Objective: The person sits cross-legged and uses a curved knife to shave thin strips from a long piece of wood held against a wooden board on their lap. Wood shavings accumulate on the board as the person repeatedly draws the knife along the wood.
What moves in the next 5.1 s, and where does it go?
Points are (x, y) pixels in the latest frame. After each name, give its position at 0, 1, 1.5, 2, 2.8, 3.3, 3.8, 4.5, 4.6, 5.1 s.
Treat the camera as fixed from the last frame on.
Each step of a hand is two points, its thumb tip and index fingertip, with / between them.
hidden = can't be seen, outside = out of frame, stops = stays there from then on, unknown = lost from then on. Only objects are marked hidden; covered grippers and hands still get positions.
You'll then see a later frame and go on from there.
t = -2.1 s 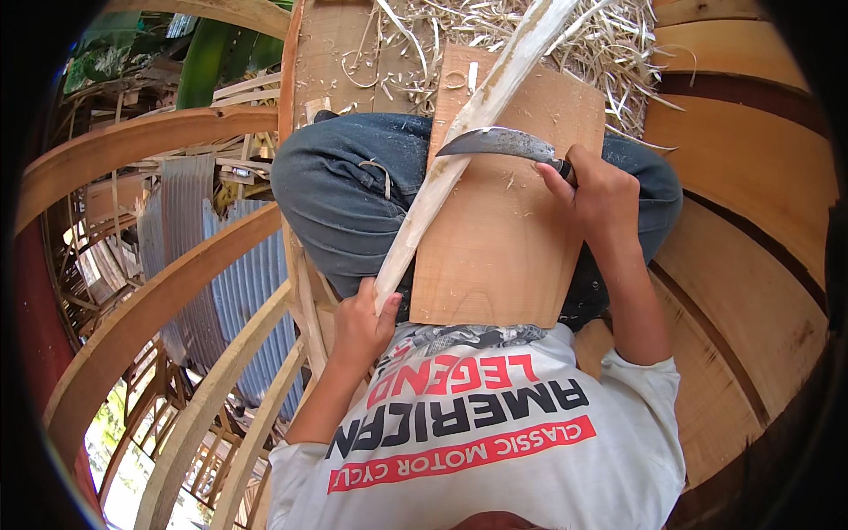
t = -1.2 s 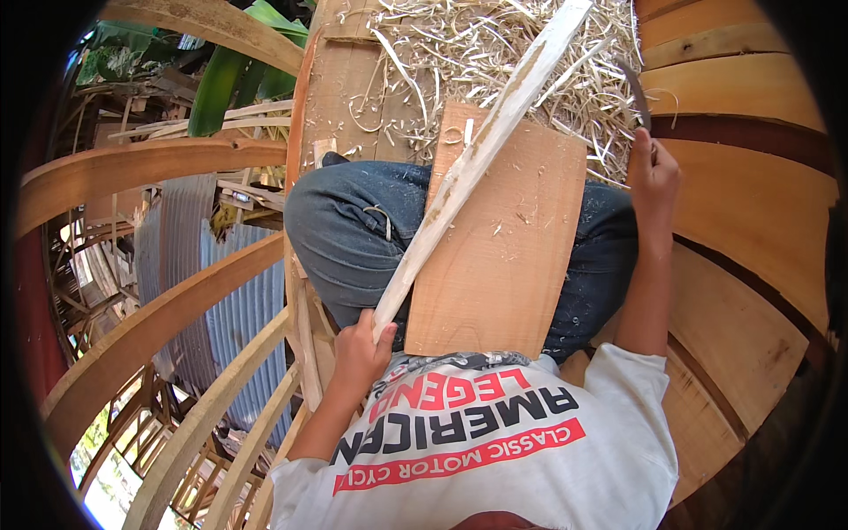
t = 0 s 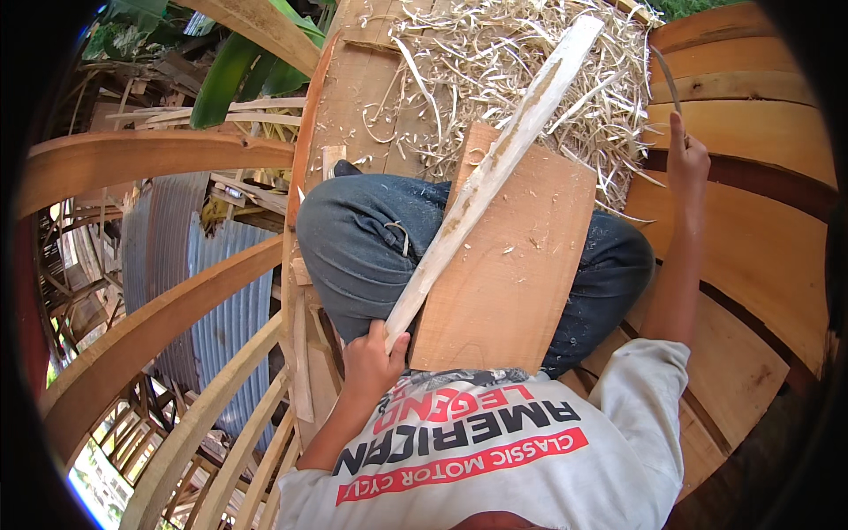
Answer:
curved knife with dark handle: (672, 90) (652, 110) (545, 128) (555, 178) (510, 140) (634, 102) (491, 190) (610, 47) (627, 55) (561, 161)
long pale wooden stick: (486, 180) (496, 184) (456, 197) (458, 201) (437, 200) (476, 166) (453, 183) (460, 171) (467, 178) (467, 191)
left hand: (407, 334)/(386, 337) (394, 336)/(378, 348) (388, 337)/(375, 349) (388, 338)/(375, 350) (389, 327)/(384, 346) (386, 326)/(380, 345) (373, 317)/(379, 348) (374, 316)/(373, 346) (374, 315)/(372, 345) (364, 315)/(364, 348)
right hand: (672, 114)/(675, 155) (650, 136)/(649, 171) (552, 155)/(589, 177) (562, 202)/(591, 223) (520, 158)/(566, 177) (635, 124)/(635, 154) (507, 211)/(548, 218) (612, 67)/(618, 112) (626, 67)/(634, 112) (566, 186)/(571, 214)

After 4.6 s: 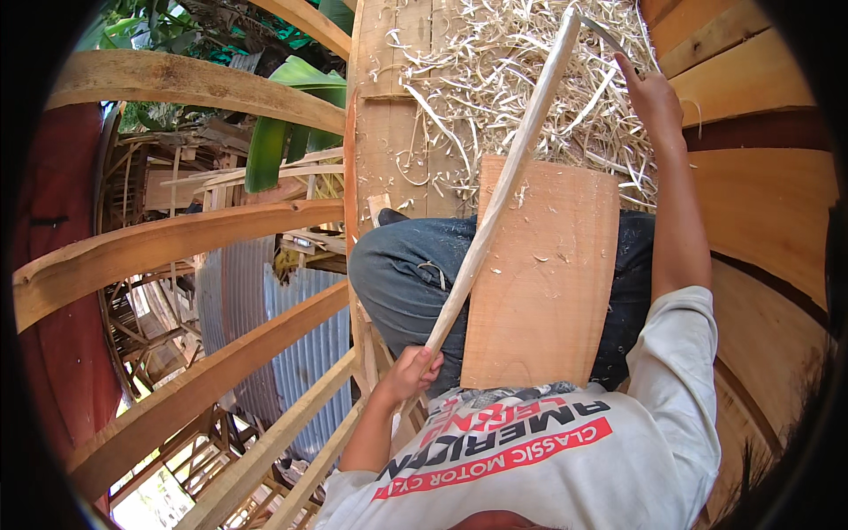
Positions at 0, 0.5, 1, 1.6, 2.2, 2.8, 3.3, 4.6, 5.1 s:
curved knife with dark handle: (611, 41) (571, 173) (521, 189) (504, 105) (503, 198) (537, 43) (575, 133) (503, 201) (542, 73)
long pale wooden stick: (496, 207) (499, 218) (485, 225) (458, 227) (478, 225) (475, 220) (489, 214) (475, 243) (472, 239)
right hand: (612, 55)/(639, 98) (579, 198)/(595, 222) (539, 203)/(583, 204) (518, 124)/(566, 140) (522, 212)/(565, 218) (549, 57)/(592, 93) (581, 155)/(603, 180) (514, 214)/(568, 212) (559, 99)/(601, 132)

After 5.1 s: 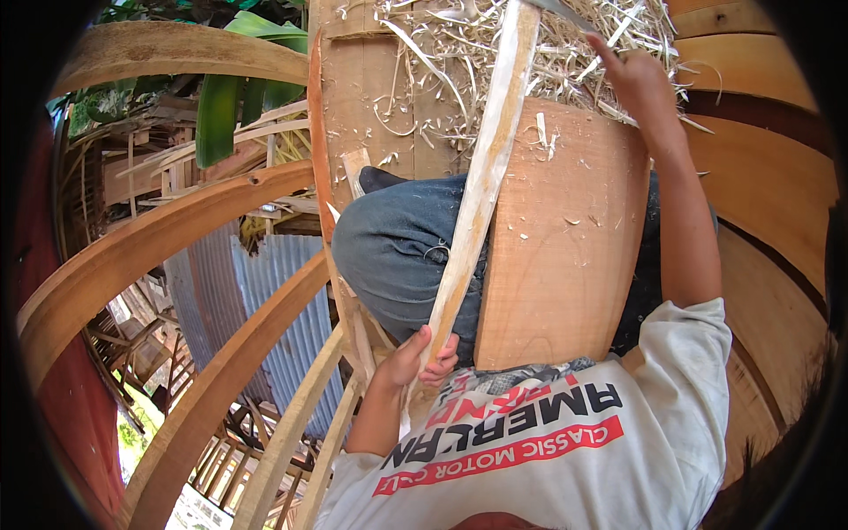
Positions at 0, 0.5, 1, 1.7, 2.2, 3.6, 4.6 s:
curved knife with dark handle: (564, 12) (639, 58) (661, 145) (602, 166) (560, 206) (599, 163) (629, 115)
long pale wooden stick: (480, 196) (490, 168) (541, 190) (527, 197) (531, 214) (524, 202) (542, 208)
left hand: (421, 320)/(440, 358) (423, 330)/(438, 358) (443, 366)/(436, 383) (451, 372)/(443, 390) (457, 378)/(458, 372) (440, 384)/(439, 397) (449, 380)/(447, 390)
right hand: (587, 42)/(624, 84) (647, 82)/(661, 126) (665, 178)/(670, 202) (612, 194)/(644, 212) (584, 225)/(620, 233) (615, 214)/(625, 209) (646, 162)/(661, 165)

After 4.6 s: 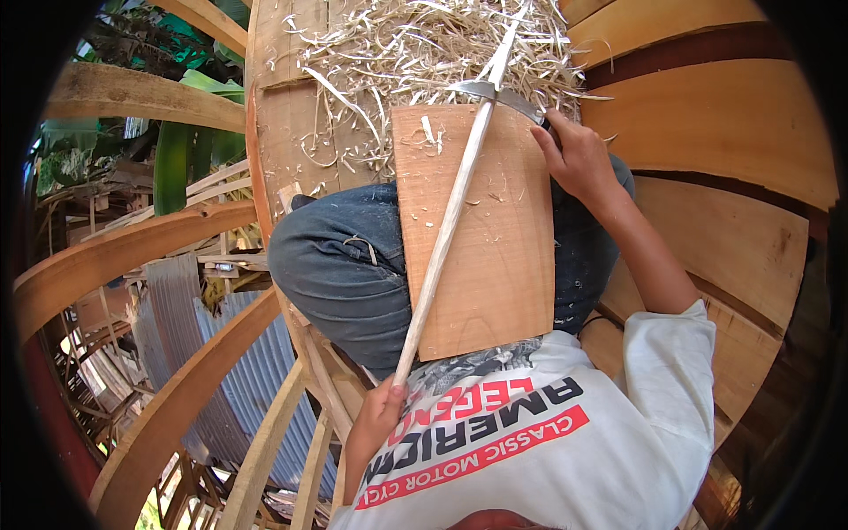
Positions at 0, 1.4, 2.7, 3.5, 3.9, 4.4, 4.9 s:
curved knife with dark handle: (507, 98) (490, 156) (583, 41) (572, 9) (493, 50) outside (462, 71)
long pale wooden stick: (454, 205) (437, 207) (433, 176) (418, 179) (404, 183) (406, 182) (398, 186)
left hand: (399, 383)/(404, 397) (385, 378)/(377, 379) (380, 356)/(374, 363) (395, 351)/(378, 363) stops
right hand: (532, 134)/(550, 133) (525, 178)/(532, 164) (590, 80)/(590, 92) (577, 39)/(569, 53) (516, 66)/(539, 76) (566, 29)/(563, 54) (480, 84)/(519, 94)

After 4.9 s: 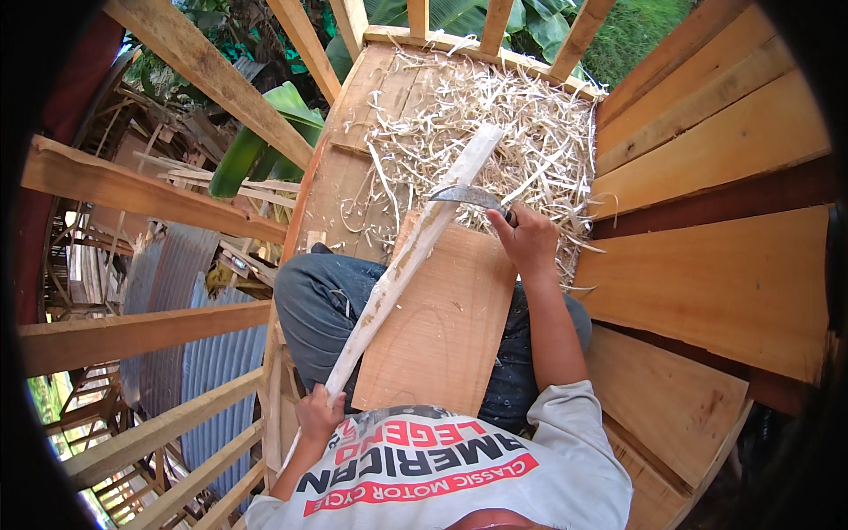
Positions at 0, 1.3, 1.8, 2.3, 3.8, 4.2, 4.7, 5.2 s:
curved knife with dark handle: (477, 197) (533, 152) (511, 157) (493, 197) (460, 218) (548, 190) (437, 245) (542, 177)
right hand: (486, 213)/(517, 230) (530, 173)/(533, 200) (517, 170)/(534, 199) (499, 209)/(521, 223) (495, 214)/(496, 218) (537, 194)/(537, 205) (453, 259)/(471, 254) (530, 218)/(536, 221)

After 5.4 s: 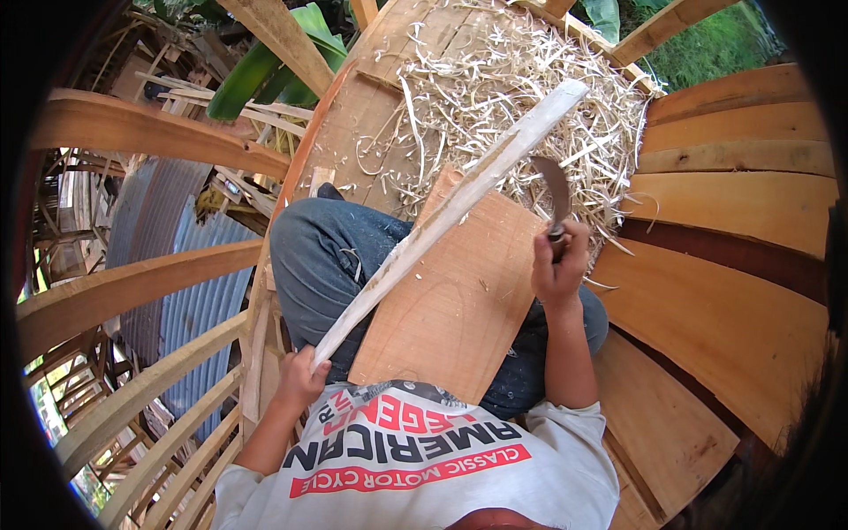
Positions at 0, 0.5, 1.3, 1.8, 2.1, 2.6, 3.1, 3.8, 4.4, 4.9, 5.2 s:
curved knife with dark handle: (559, 196) (503, 183) (476, 209) (457, 213) (580, 153) (429, 255) (485, 178) (450, 219) (535, 152) (432, 245) (447, 223)
long pale wooden stick: (432, 229) (432, 228) (435, 229) (411, 214) (423, 211) (418, 213) (416, 217) (415, 228) (417, 222) stops
right hand: (536, 231)/(549, 227) (519, 227)/(531, 213) (500, 232)/(509, 221) (489, 237)/(503, 227) (568, 191)/(572, 203) (457, 269)/(487, 264) (501, 210)/(526, 224) (475, 241)/(503, 246) (542, 191)/(560, 216) (460, 263)/(490, 268) (471, 243)/(503, 252)

